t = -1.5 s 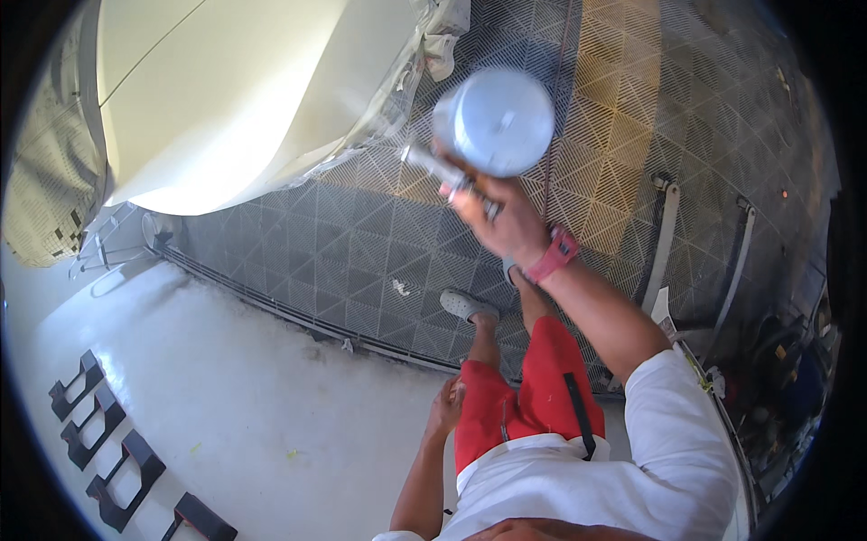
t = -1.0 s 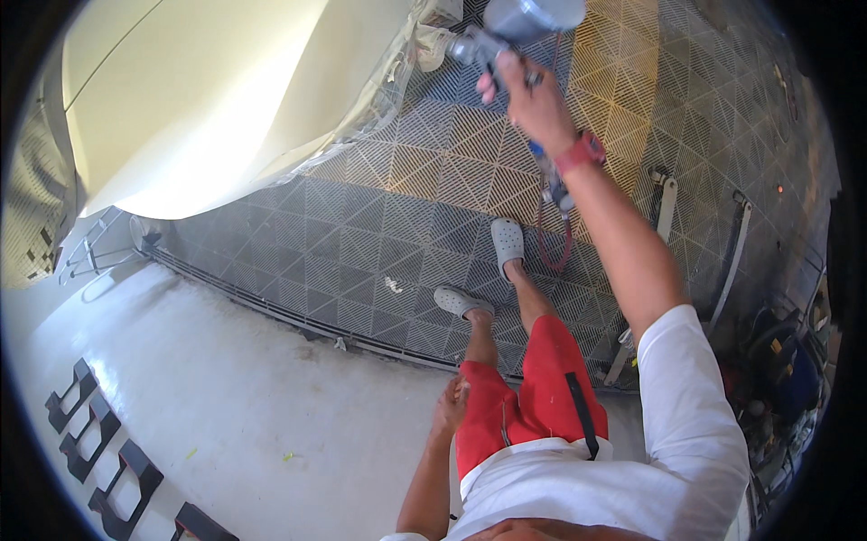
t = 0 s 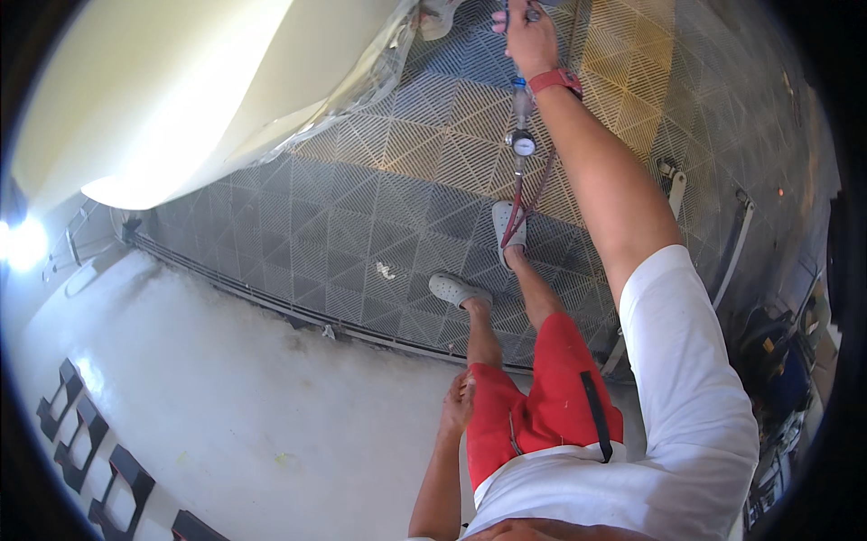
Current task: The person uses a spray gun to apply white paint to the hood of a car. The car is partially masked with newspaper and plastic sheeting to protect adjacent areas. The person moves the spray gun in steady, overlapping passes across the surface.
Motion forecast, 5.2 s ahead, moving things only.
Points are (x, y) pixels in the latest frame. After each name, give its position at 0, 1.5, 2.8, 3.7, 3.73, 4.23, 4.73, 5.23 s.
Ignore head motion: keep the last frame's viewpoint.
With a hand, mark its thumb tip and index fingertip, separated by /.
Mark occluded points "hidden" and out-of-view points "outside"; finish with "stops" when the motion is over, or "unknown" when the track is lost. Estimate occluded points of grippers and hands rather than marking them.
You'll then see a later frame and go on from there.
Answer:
silver spray gun with paint cup: (523, 14) (213, 365) (103, 285) (67, 224) (65, 220) (55, 199) (33, 198) (47, 203)
red air hose: (512, 233) (409, 378) (284, 381) (158, 333) (153, 330) (126, 299) (102, 265) (124, 293)
left hand: (473, 380)/(470, 371) (414, 407)/(409, 397) (252, 381)/(250, 375) (152, 348)/(153, 349) (148, 347)/(149, 348) (123, 318)/(125, 319) (107, 291)/(117, 291) (119, 292)/(122, 288)
right hand: (511, 0)/(497, 20) (214, 396)/(228, 347) (90, 299)/(119, 276) (65, 232)/(80, 232) (62, 228)/(77, 227) (51, 203)/(61, 200) (29, 198)/(36, 195) (43, 204)/(53, 203)

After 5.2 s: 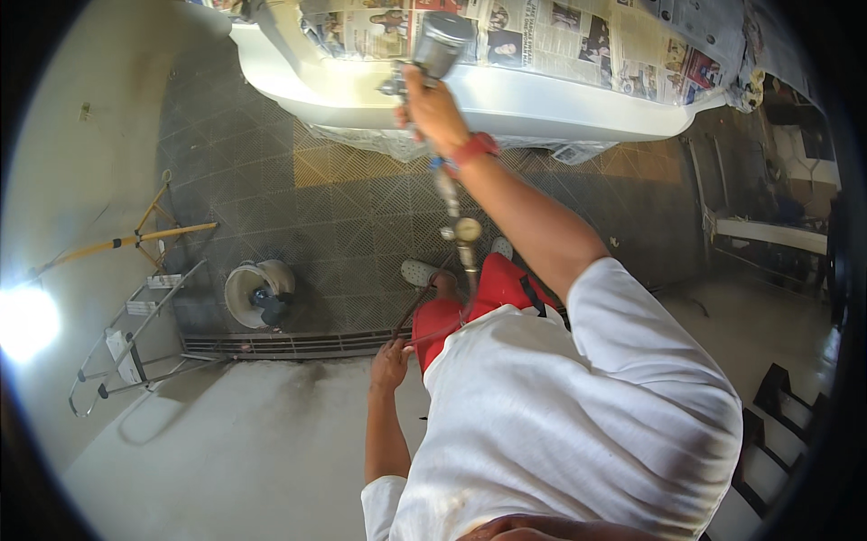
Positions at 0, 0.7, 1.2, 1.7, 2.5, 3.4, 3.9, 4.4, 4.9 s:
silver spray gun with paint cup: (412, 78) (688, 145) (724, 153) (644, 142) (347, 104) (699, 171) (709, 181) (561, 188) (357, 167)
red air hose: (440, 334) (621, 298) (659, 275) (593, 329) (427, 314) (612, 326) (607, 287) (569, 262) (501, 222)
left hand: (410, 346)/(402, 343) (560, 305)/(549, 304) (620, 295)/(610, 289) (535, 326)/(527, 320) (417, 348)/(411, 338) (552, 337)/(547, 327) (556, 318)/(545, 303) (461, 338)/(451, 329) (378, 365)/(372, 366)
right hand: (410, 68)/(404, 96) (697, 143)/(679, 150) (725, 144)/(714, 153) (651, 138)/(634, 150) (351, 96)/(350, 121) (708, 167)/(691, 171) (712, 177)/(699, 180) (556, 199)/(557, 181) (352, 178)/(353, 169)

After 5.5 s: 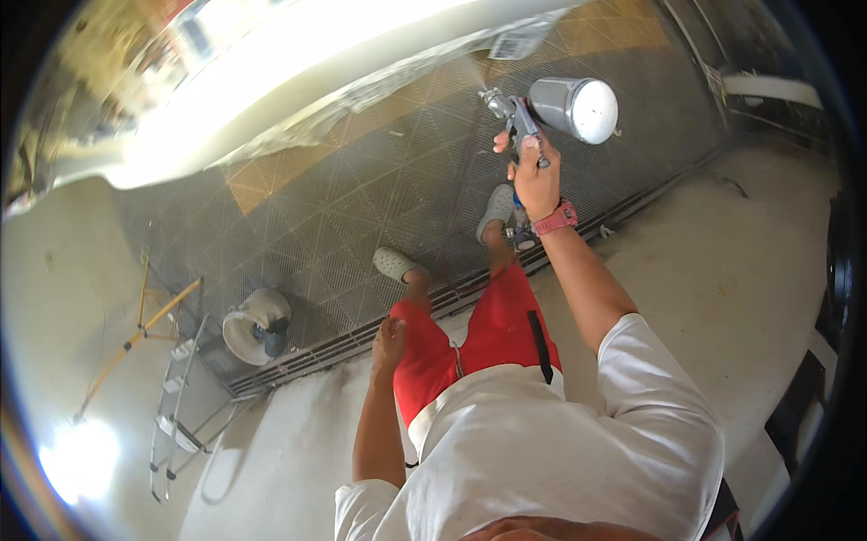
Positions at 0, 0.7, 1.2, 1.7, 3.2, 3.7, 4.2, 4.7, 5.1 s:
silver spray gun with paint cup: (524, 118) (677, 44) (533, 104) (285, 227) (643, 59) (547, 93) (313, 210) (306, 189) (553, 93)
red air hose: (473, 169) (607, 178) (537, 183) (446, 194) (596, 154) (548, 187) (548, 192) (548, 196) (549, 200)
left hand: (403, 322)/(395, 319) (503, 267)/(492, 262) (438, 323)/(425, 315) (398, 353)/(387, 331) (460, 334)/(443, 330) (419, 343)/(403, 333) (372, 337)/(360, 314) (369, 340)/(356, 317) (400, 342)/(386, 324)
right hand: (523, 133)/(515, 107) (681, 43)/(662, 42) (529, 117)/(533, 94) (273, 251)/(273, 236) (661, 46)/(644, 42) (541, 100)/(540, 89) (307, 226)/(309, 206) (302, 207)/(304, 195) (553, 99)/(537, 94)

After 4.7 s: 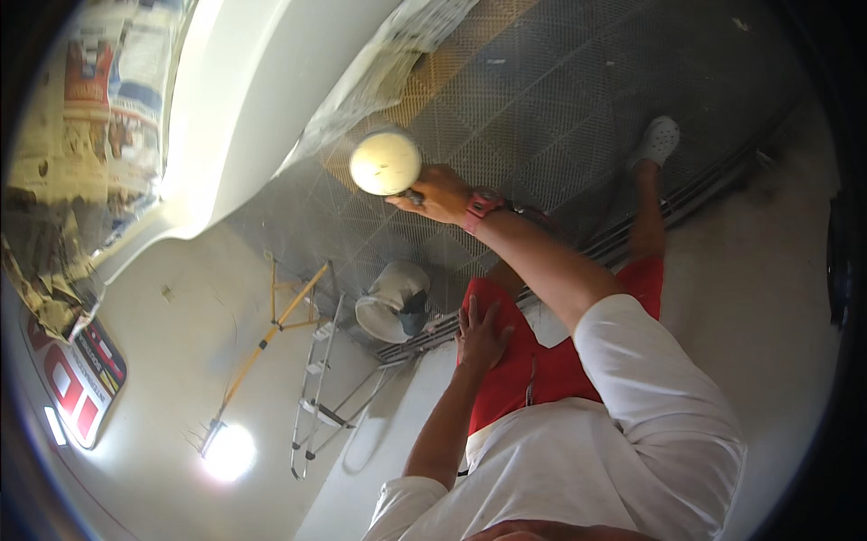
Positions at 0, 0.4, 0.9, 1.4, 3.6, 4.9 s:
silver spray gun with paint cup: (390, 176) outside hidden hidden (341, 267) (278, 273)
red air hose: (734, 144) (735, 150) hidden hidden (292, 209) (313, 318)
left hand: (512, 331)/(496, 304) (548, 330)/(532, 306) (635, 284)/(605, 269) (652, 263)/(626, 245) (201, 486)/(172, 465) (390, 358)/(404, 352)
right hand: (390, 203)/(391, 183) outside unknown

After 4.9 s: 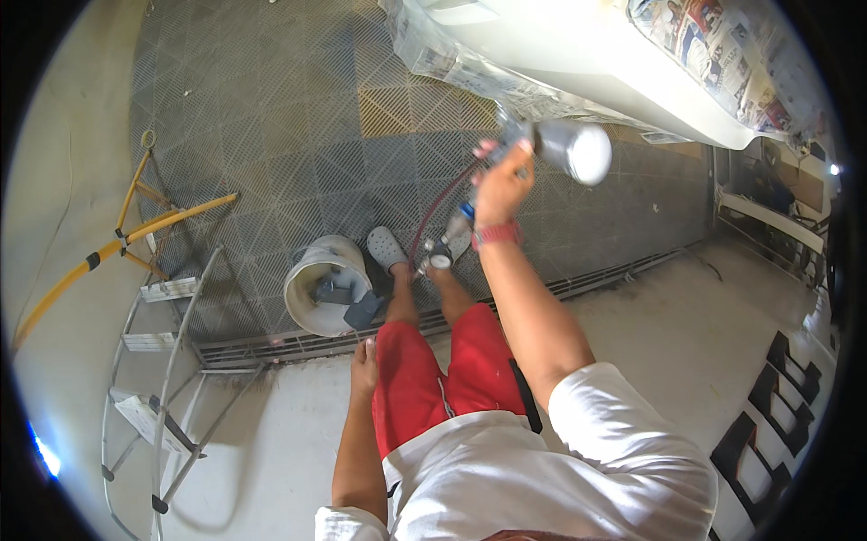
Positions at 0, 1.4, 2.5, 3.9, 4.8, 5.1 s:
silver spray gun with paint cup: (520, 139) (547, 81) (646, 152) outside hidden hidden
red air hose: (425, 223) (460, 278) (383, 265) (268, 176) hidden hidden
left hand: (371, 340)/(374, 339) (346, 331)/(348, 330) (385, 327)/(364, 322) (203, 258)/(223, 250) outside outside
right hand: (524, 141)/(509, 129) (565, 96)/(511, 92) (675, 169)/(622, 139) outside unknown

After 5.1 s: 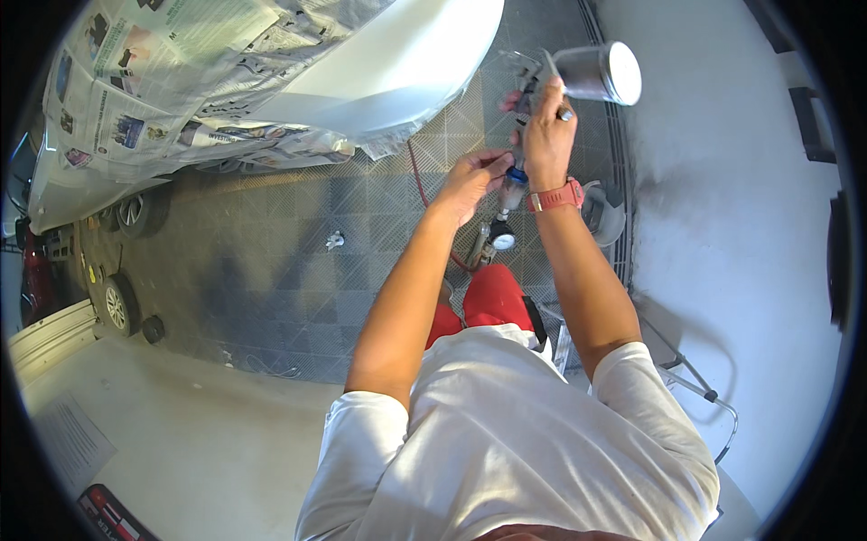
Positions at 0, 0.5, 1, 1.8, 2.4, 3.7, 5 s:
silver spray gun with paint cup: (543, 78) (507, 54) (527, 71) (508, 99) (332, 144) (436, 152) (377, 183)
red air hose: (458, 260) (477, 238) (479, 220) (452, 232) hidden (415, 227) hidden
left hand: (506, 159)/(510, 155) (456, 191)/(463, 178) (381, 342)/(376, 343) (393, 317)/(387, 313) (390, 333)/(383, 329) (401, 333)/(397, 332) (433, 313)/(431, 312)
right hand: (552, 78)/(519, 97) (527, 53)/(488, 66) (532, 68)/(506, 89) (512, 104)/(489, 120) (322, 162)/(331, 166) (433, 163)/(428, 174) (375, 190)/(378, 189)

